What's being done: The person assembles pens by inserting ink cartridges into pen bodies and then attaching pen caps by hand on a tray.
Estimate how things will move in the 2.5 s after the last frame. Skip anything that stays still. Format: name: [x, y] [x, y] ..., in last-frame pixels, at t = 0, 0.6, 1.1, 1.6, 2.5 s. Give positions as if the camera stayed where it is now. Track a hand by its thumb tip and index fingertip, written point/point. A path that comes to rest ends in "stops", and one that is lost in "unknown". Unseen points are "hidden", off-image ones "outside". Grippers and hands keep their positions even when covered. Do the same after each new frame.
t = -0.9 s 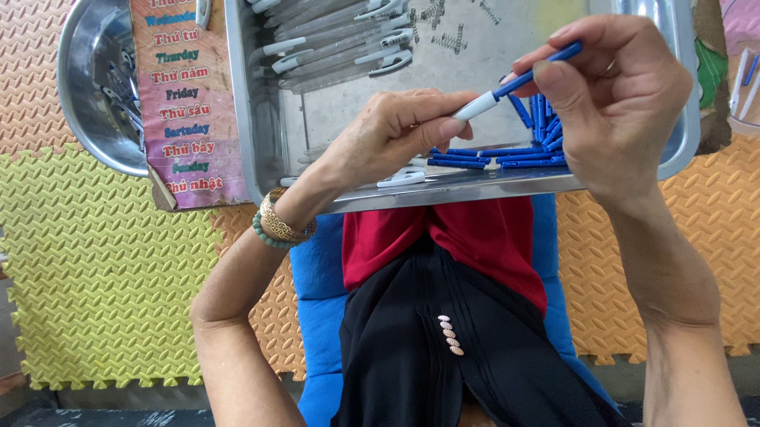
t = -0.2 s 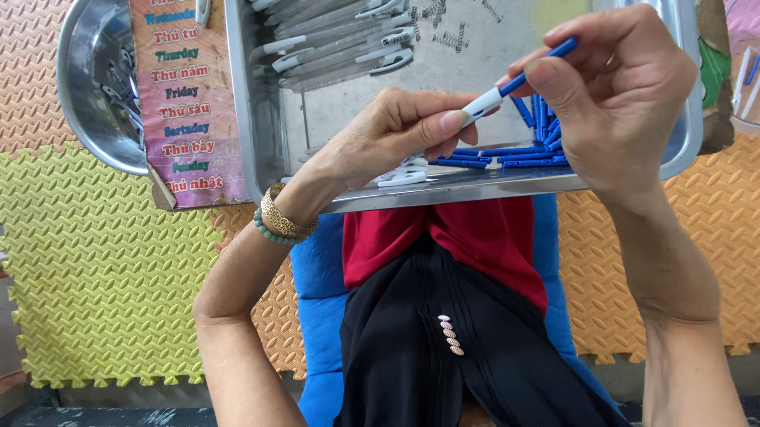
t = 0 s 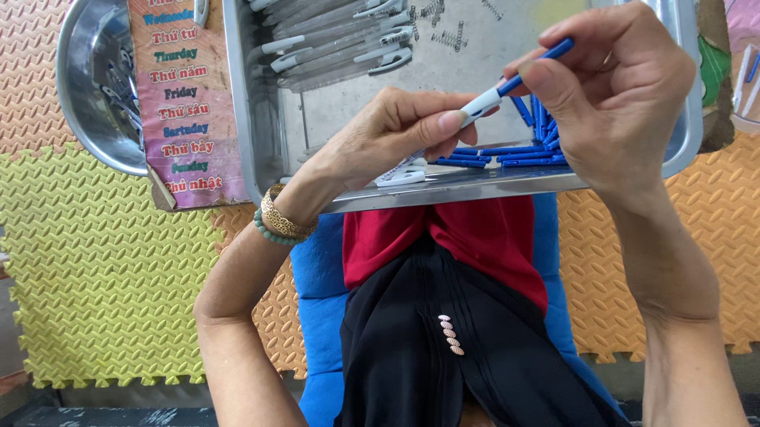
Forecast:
clear pen body with white clip end: [477, 107] [461, 103] stops
blue plastic pen insert: [536, 66] [579, 34] [535, 56] [513, 76] [510, 70]
left hand: [459, 121]/[496, 108] [441, 120]/[480, 104] [436, 119]/[473, 99] [439, 124]/[475, 98] [442, 118]/[476, 113]
right hand: [523, 63]/[551, 40] [603, 8]/outside [544, 33]/[577, 21] [502, 67]/[548, 52] [490, 67]/[533, 48]

